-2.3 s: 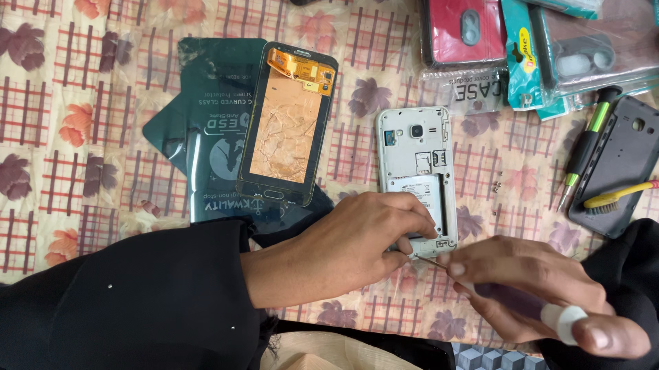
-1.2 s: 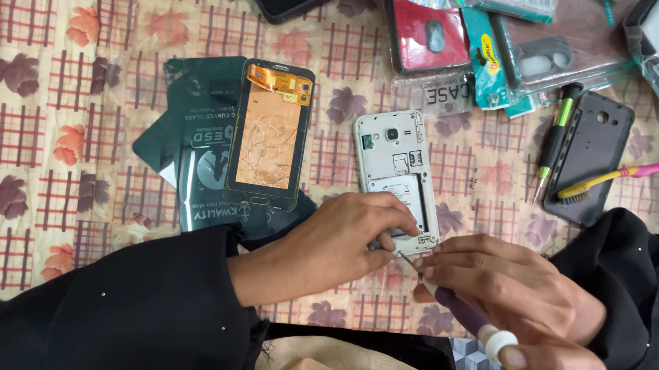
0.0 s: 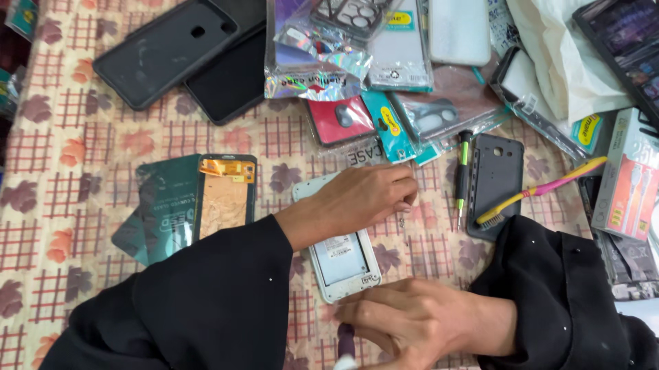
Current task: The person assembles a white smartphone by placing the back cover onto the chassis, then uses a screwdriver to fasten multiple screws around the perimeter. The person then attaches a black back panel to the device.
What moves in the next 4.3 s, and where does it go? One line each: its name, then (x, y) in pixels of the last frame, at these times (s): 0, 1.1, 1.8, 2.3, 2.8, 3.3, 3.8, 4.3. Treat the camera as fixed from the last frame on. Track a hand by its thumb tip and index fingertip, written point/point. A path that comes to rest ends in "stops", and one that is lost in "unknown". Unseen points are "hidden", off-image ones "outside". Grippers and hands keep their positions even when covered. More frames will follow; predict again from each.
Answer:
purple and white screwdriver: (346, 342) (364, 336) (364, 304) (363, 314) (366, 325) (370, 308) (391, 286) (378, 288)
left hand: (410, 212)/(405, 200) (412, 204)/(416, 185) (407, 210)/(416, 189) (409, 210)/(416, 188) (405, 196)/(412, 175) (349, 240)/(357, 216) (347, 239)/(356, 215) (351, 250)/(363, 224)
right hand: (356, 343)/(346, 325) (363, 327)/(348, 315) (389, 334)/(386, 324) (382, 333)/(381, 321) (362, 339)/(373, 336) (372, 318)/(375, 306) (393, 312)/(373, 294) (372, 315)/(380, 270)

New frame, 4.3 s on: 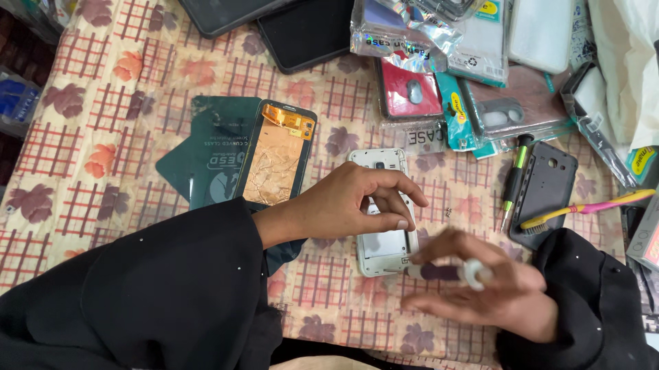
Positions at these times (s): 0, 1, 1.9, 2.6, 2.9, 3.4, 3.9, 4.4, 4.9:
purple and white screwdriver: (440, 272) (514, 299) (509, 308) (504, 298) (494, 306) (441, 300) (433, 291) (431, 302) (427, 303)
left hand: (405, 229)/(420, 205) (406, 235)/(422, 208) (405, 235)/(422, 208) (402, 241)/(425, 206) (406, 231)/(424, 189) (409, 215)/(422, 188) (411, 207)/(422, 185) stops
right hand: (417, 300)/(460, 252) (462, 299)/(483, 271) (455, 291)/(475, 272) (463, 301)/(486, 272) (469, 321)/(455, 273) (492, 320)/(421, 284) (477, 303)/(409, 281) (483, 323)/(410, 288) (472, 319)/(408, 288)

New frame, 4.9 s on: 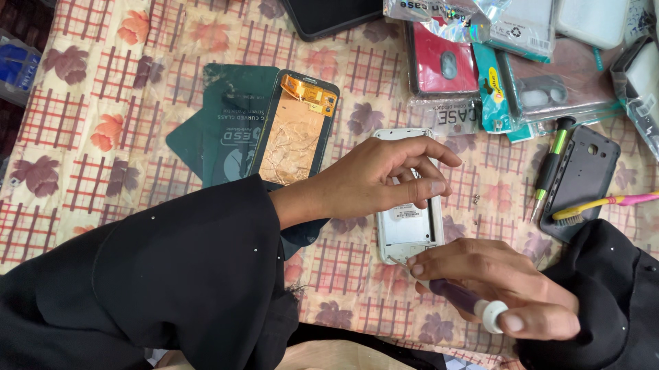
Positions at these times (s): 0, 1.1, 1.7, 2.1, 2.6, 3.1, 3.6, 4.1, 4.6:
purple and white screwdriver: (453, 294) (438, 268) (431, 289) (433, 282) (436, 272) (432, 283) (441, 288) (510, 184) (491, 188)
left hand: (443, 190)/(454, 167) (392, 87)/(400, 76) (407, 167)/(412, 129) (413, 173)/(419, 130) stops
right hand: (504, 315)/(432, 277) (427, 283)/(468, 275) (432, 301)/(451, 286) (451, 304)/(447, 277) (421, 301)/(420, 258) (415, 316)/(410, 262) (442, 311)/(432, 260) (489, 197)/(489, 165) (475, 196)/(472, 171)

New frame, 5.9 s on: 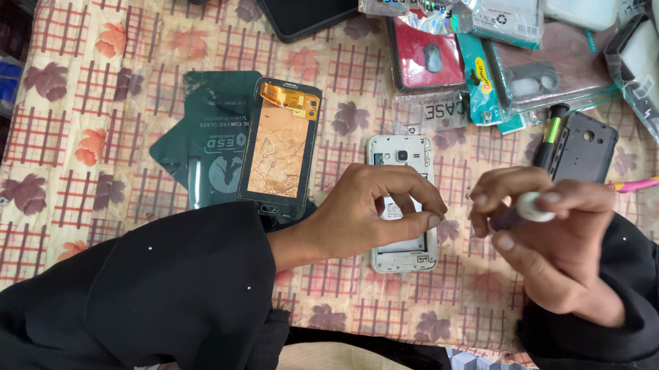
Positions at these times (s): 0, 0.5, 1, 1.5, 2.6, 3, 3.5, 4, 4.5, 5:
purple and white screwdriver: (505, 218) (562, 265) (563, 274) (571, 294) (569, 290) (567, 286) (571, 285) (551, 293) (538, 311) (522, 308)
left hand: (435, 222)/(442, 217) (438, 237)/(443, 233) (435, 240)/(444, 234) (436, 235)/(443, 227) (433, 232)/(440, 224) (433, 231)/(440, 223) (429, 247)/(445, 197) (435, 221)/(439, 178) stops
right hand: (492, 230)/(542, 197) (580, 289)/(631, 277) (588, 309)/(629, 303) (545, 313)/(551, 272) (571, 286)/(531, 272) (564, 278)/(526, 259) (555, 277)/(524, 260) (530, 309)/(508, 279) (508, 308)/(501, 284) (477, 316)/(482, 279)

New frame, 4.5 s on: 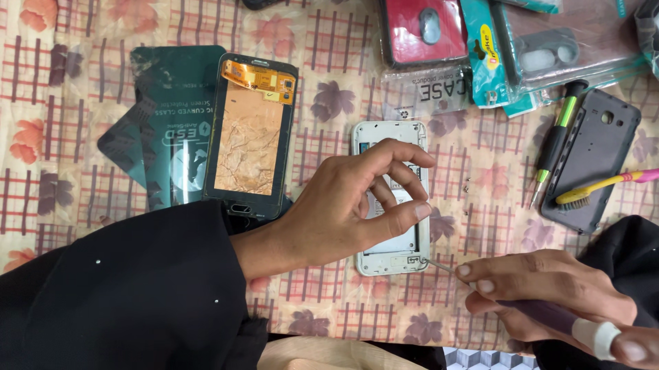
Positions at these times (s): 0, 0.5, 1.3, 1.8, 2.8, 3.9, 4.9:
purple and white screwdriver: (530, 307) (514, 305) (488, 271) (482, 273) (506, 281) (510, 285) (497, 270)
left hand: (425, 215)/(430, 168) (420, 212)/(427, 167) (448, 209)/(462, 203) (452, 196)/(464, 186) (424, 189)/(417, 178) (407, 163)/(397, 156) (405, 166)/(397, 158)
right hand: (499, 303)/(493, 279) (467, 312)/(473, 273) (481, 321)/(453, 253) (493, 295)/(460, 267) (488, 301)/(472, 272) (492, 319)/(507, 296) (537, 300)/(473, 277)

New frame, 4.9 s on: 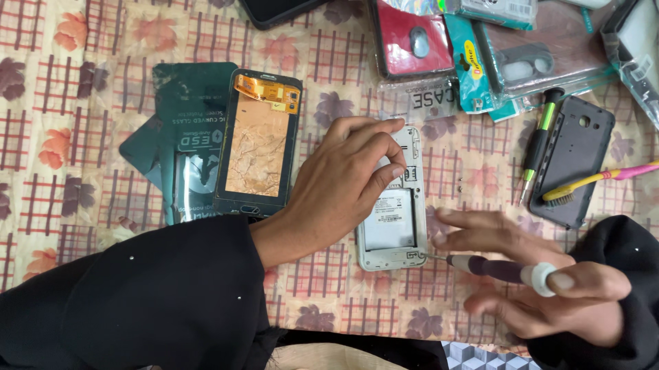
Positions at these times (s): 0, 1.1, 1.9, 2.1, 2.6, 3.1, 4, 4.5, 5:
purple and white screwdriver: (492, 268) (562, 299) (557, 308) (532, 312) (517, 319) (508, 320) (485, 327) (494, 308) (480, 291)
left hand: (403, 169)/(395, 161) (430, 253)/(421, 241) (436, 256)/(433, 227) (435, 230)/(432, 196) (434, 226)/(433, 191) (432, 227)/(432, 192) (422, 208)/(424, 183) (394, 207)/(396, 131) (390, 208)/(396, 131)
right hand: (531, 296)/(469, 275) (516, 297)/(526, 275) (514, 300)/(525, 277) (492, 295)/(494, 291) (478, 311)/(478, 303) (468, 307)/(477, 295) (507, 339)/(459, 299) (464, 328)/(451, 265) (487, 326)/(479, 293)

